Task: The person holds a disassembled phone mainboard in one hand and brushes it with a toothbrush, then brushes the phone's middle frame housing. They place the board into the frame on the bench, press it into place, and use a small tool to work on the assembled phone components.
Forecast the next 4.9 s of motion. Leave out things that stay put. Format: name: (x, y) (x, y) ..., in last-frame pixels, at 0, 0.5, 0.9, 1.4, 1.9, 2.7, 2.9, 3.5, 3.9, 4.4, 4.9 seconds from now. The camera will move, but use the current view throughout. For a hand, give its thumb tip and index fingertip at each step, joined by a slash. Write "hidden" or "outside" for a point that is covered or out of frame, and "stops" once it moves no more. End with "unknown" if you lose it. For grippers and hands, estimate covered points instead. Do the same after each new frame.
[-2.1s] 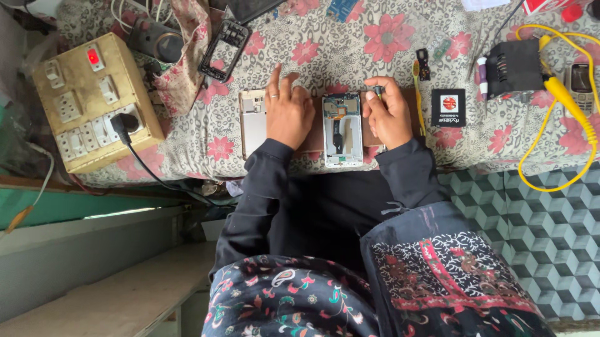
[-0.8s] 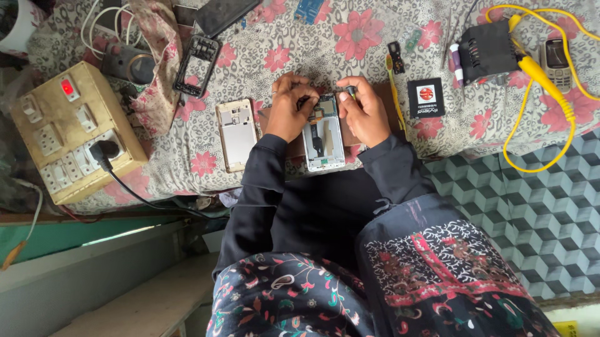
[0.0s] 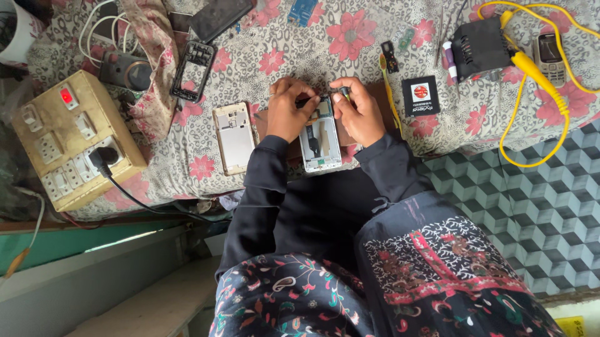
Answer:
green and black precision screwdriver: (347, 95) (347, 95) (348, 92) (329, 90) (331, 89) (345, 67) (342, 71) (324, 86) (336, 78) (330, 80) (337, 77)
left hand: (315, 101)/(310, 95) (313, 97)/(309, 94) (311, 90)/(305, 90) (296, 88)/(305, 87) (296, 93)/(311, 89) (328, 130)/(321, 109) (329, 130)/(321, 109) (332, 127)/(324, 106) stops
right hand: (334, 97)/(331, 86) (334, 97)/(331, 86) (333, 98)/(334, 83) (305, 92)/(304, 83) (318, 90)/(319, 85) (329, 82)/(331, 80) (329, 87)/(328, 82) (327, 91)/(316, 78) (332, 87)/(336, 77) stops

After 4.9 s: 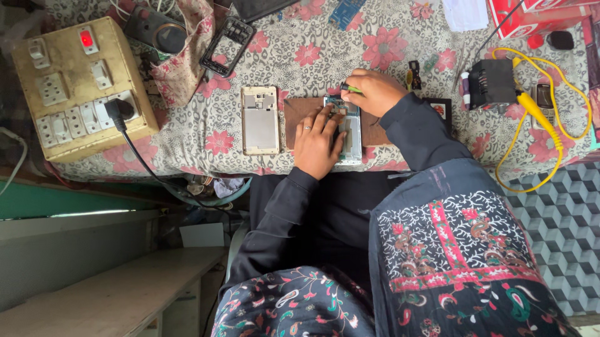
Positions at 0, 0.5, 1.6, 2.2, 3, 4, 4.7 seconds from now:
green and black precision screwdriver: (352, 89) (351, 86) (366, 78) (356, 81) (346, 78) stops
right hand: (343, 96)/(349, 89) (345, 97)/(349, 90) (363, 77)/(356, 50) (353, 81)/(368, 58) (342, 88)/(356, 63) stops

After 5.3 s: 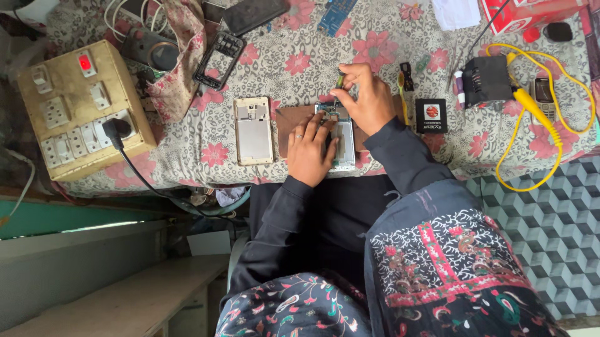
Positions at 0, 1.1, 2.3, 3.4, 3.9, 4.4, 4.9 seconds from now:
green and black precision screwdriver: (339, 85) (345, 86) (361, 95) (371, 112) (371, 113) (369, 114) (366, 113)
left hand: (336, 140)/(332, 118) (334, 142)/(330, 121) (334, 141)/(329, 118) (276, 163)/(235, 145) (271, 157)/(229, 140) (270, 156)/(239, 137) (261, 129)/(261, 120)
right hand: (335, 91)/(347, 67) (337, 99)/(354, 71) (353, 103)/(372, 71) (368, 115)/(382, 86) (367, 116)/(381, 88) (365, 117)/(380, 87) (360, 117)/(375, 87)

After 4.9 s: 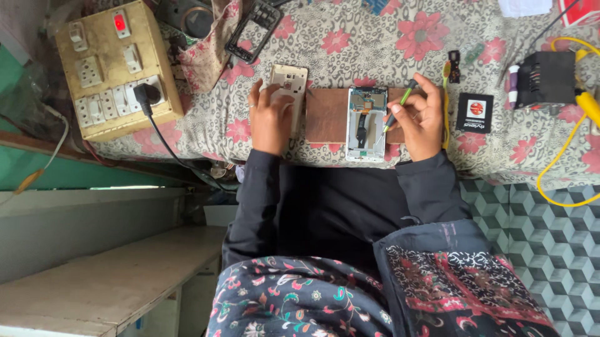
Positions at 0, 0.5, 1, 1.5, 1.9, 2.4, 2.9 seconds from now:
green and black precision screwdriver: (401, 103) (396, 106) (397, 105) (397, 105) (400, 104) (525, 106) (436, 98)
left hand: (288, 109)/(290, 99) (296, 94)/(296, 90) (295, 91)/(284, 83) (278, 121)/(277, 118) (281, 136)/(279, 129) (295, 172)/(293, 162) (292, 175)/(292, 158)
right hand: (395, 106)/(416, 75) (390, 109)/(411, 77) (391, 108)/(411, 76) (391, 108)/(413, 75) (394, 106)/(416, 74) (521, 105)/(556, 85) (436, 103)/(441, 94)

